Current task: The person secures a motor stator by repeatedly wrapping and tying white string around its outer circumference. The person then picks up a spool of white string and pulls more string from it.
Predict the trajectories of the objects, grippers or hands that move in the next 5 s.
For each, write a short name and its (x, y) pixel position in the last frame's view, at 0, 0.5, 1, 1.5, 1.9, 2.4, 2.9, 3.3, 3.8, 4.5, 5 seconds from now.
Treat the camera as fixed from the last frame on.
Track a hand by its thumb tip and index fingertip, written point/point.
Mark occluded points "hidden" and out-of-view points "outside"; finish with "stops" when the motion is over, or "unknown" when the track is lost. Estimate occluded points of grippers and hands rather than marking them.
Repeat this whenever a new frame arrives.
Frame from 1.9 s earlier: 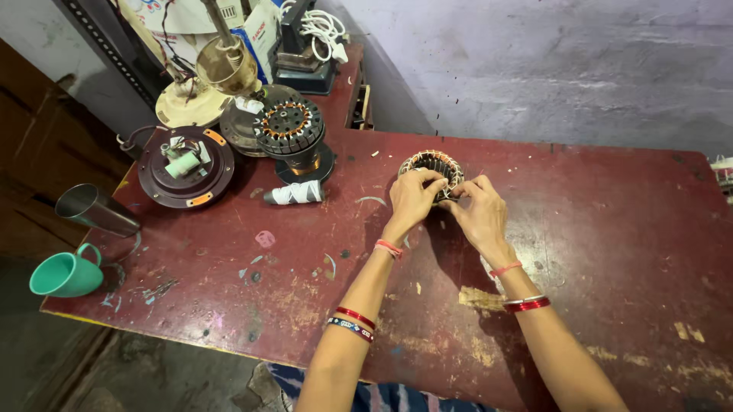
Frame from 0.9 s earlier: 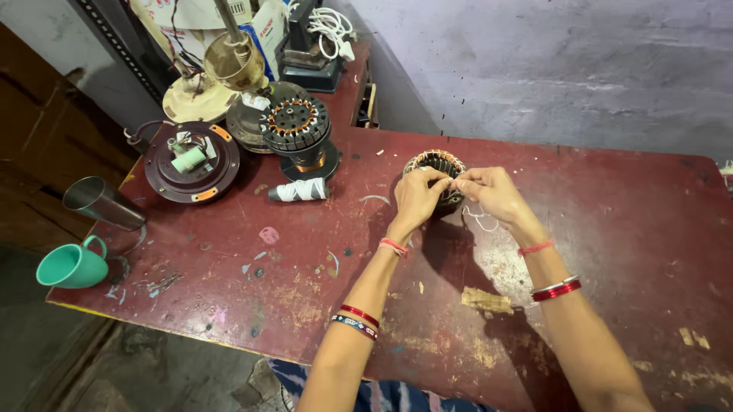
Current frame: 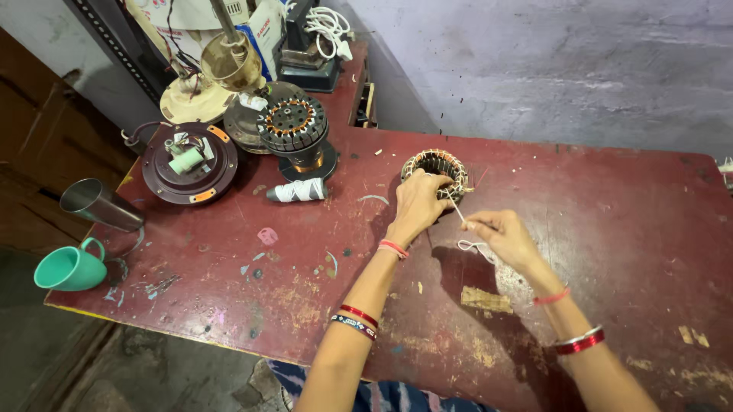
spool of white string: (298, 191) (298, 191) (298, 191) (298, 191) (298, 191) (298, 191) (295, 190) (313, 191) (413, 220) (429, 233) (398, 227)
short piece of white string: (468, 235) (485, 226) (481, 203) (480, 228) (486, 233) (484, 217) (486, 208) (501, 200) (514, 204) (538, 195) (538, 195)
left hand: (452, 204)/(451, 182) (453, 206)/(450, 186) (453, 196)/(448, 185) (453, 198)/(449, 184) (454, 197)/(448, 184) (458, 196)/(453, 184) (320, 199)/(316, 175) (326, 201)/(322, 176) (404, 200)/(413, 196) (430, 206)/(434, 204) (409, 231)/(408, 221)
right hand: (472, 225)/(463, 225) (495, 190)/(485, 191) (486, 168)/(475, 166) (479, 210)/(470, 214) (483, 215)/(475, 214) (485, 198)/(485, 195) (484, 200)/(486, 199) (510, 200)/(507, 192) (538, 208)/(532, 194) (448, 232)/(452, 221) (555, 199)/(554, 201)

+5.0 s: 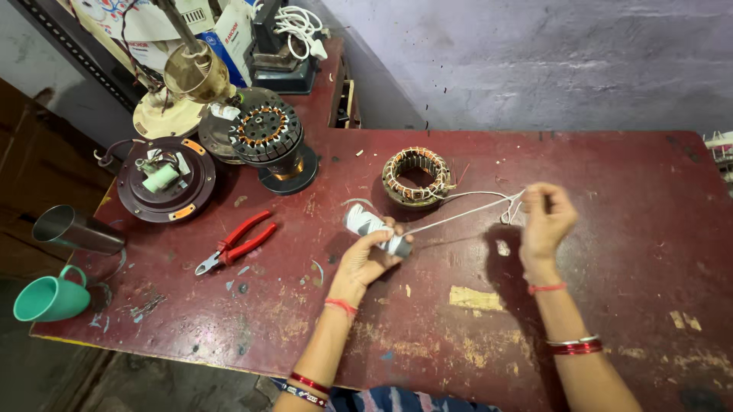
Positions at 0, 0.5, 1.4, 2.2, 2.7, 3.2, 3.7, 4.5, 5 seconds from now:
spool of white string: (377, 230) (379, 224) (425, 243) (381, 215) (314, 207) (309, 236) (394, 235) (357, 199) (356, 246)
left hand: (388, 232)/(388, 222) (385, 214)/(404, 209) (412, 243)/(411, 233) (377, 228)/(377, 210) (303, 207)/(302, 198) (300, 223)/(299, 219) (365, 211)/(378, 217) (324, 196)/(355, 200) (352, 230)/(345, 229)
right hand: (533, 188)/(532, 190) (478, 214)/(476, 210) (433, 231)/(421, 220) (510, 201)/(506, 200) (689, 202)/(691, 199) (651, 212)/(678, 196) (419, 234)/(395, 226) (400, 245)/(390, 234) (484, 220)/(476, 224)

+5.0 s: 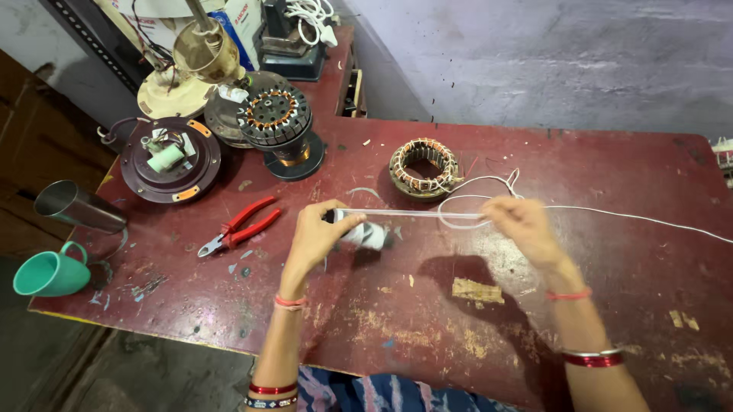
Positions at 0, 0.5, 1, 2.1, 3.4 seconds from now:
spool of white string: (361, 232) (315, 206) (281, 221) (406, 206) (375, 203)
left hand: (357, 216)/(350, 216) (292, 188)/(296, 193) (246, 193)/(258, 198) (396, 236)/(403, 234) (253, 228)/(242, 206)
right hand: (489, 212)/(481, 216) (594, 200)/(589, 199) (634, 226)/(644, 225) (430, 218)/(429, 201) (399, 218)/(397, 214)

